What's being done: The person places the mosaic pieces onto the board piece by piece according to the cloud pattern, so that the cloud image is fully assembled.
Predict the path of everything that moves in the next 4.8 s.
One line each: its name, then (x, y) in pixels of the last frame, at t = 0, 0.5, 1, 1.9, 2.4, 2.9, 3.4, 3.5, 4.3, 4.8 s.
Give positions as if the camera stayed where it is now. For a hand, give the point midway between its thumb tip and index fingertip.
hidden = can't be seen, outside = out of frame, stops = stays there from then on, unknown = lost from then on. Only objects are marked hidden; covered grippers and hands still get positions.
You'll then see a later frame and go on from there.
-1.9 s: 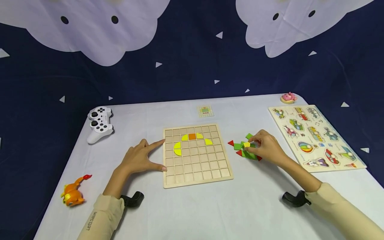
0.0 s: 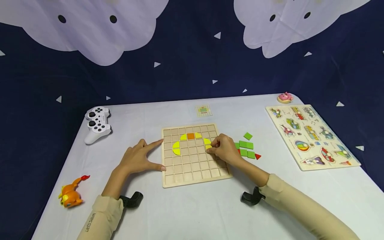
green square tile: (248, 136) (248, 136) (248, 136) (216, 135) (195, 140) (185, 144) stops
right hand: (210, 150) (224, 139) (251, 137) (218, 136) (197, 141) (187, 145) (186, 146) (186, 145) (232, 144) (238, 146)

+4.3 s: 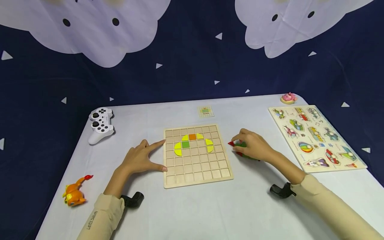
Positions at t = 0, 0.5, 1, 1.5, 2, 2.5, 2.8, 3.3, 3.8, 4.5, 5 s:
green square tile: hidden (237, 146) (237, 146) (215, 145) (198, 143) (193, 144) stops
green square tile: (244, 145) (244, 145) (244, 145) (244, 145) (244, 145) (244, 145) (244, 145) (244, 145) (244, 144) (238, 142) (216, 141)
right hand: (233, 145) (240, 147) (239, 148) (217, 147) (200, 145) (195, 145) (195, 145) (223, 140) (245, 145) (239, 145) (217, 144)

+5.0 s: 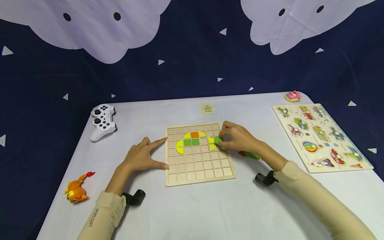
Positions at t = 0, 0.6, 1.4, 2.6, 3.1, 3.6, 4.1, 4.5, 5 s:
green square tile: (218, 140) (203, 141) stops
green square tile: (255, 145) (255, 145) hidden (251, 142) (226, 144) (205, 146) (190, 149) stops
right hand: (220, 143) (204, 142) (223, 140) (253, 143) (228, 146) (207, 148) (192, 151) (189, 152) (193, 149)

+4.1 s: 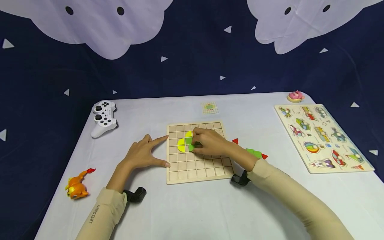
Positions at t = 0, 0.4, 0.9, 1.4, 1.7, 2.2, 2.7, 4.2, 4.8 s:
green square tile: (250, 151) (250, 151) (250, 151) (250, 151) (250, 151) (250, 152) (246, 149) (200, 148) (198, 147)
right hand: (194, 149) (191, 150) (195, 148) (231, 148) (247, 151) (250, 154) (247, 152) (201, 149) (198, 150)

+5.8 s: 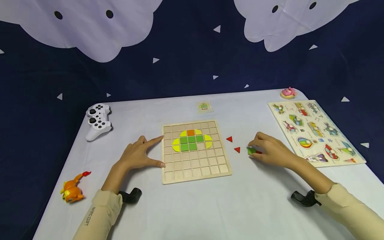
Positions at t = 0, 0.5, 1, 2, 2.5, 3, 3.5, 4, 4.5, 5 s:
green square tile: (251, 151) (250, 151) (241, 148) (206, 147) (201, 146) stops
right hand: (250, 152) (251, 153) (242, 150) (207, 149) (203, 148) (202, 146) (228, 137) (232, 140) stops

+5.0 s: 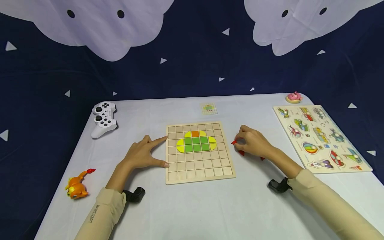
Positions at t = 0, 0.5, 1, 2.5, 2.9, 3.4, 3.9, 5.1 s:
red triangle tile: (235, 142) (225, 145) (203, 153) (190, 158) stops
red triangle tile: (242, 153) (242, 153) (242, 153) (242, 153) (242, 152) (242, 152) (242, 152) (209, 154)
right hand: (236, 144) (226, 147) (204, 154) (193, 157) (220, 151) (242, 153) (244, 153) (210, 155)

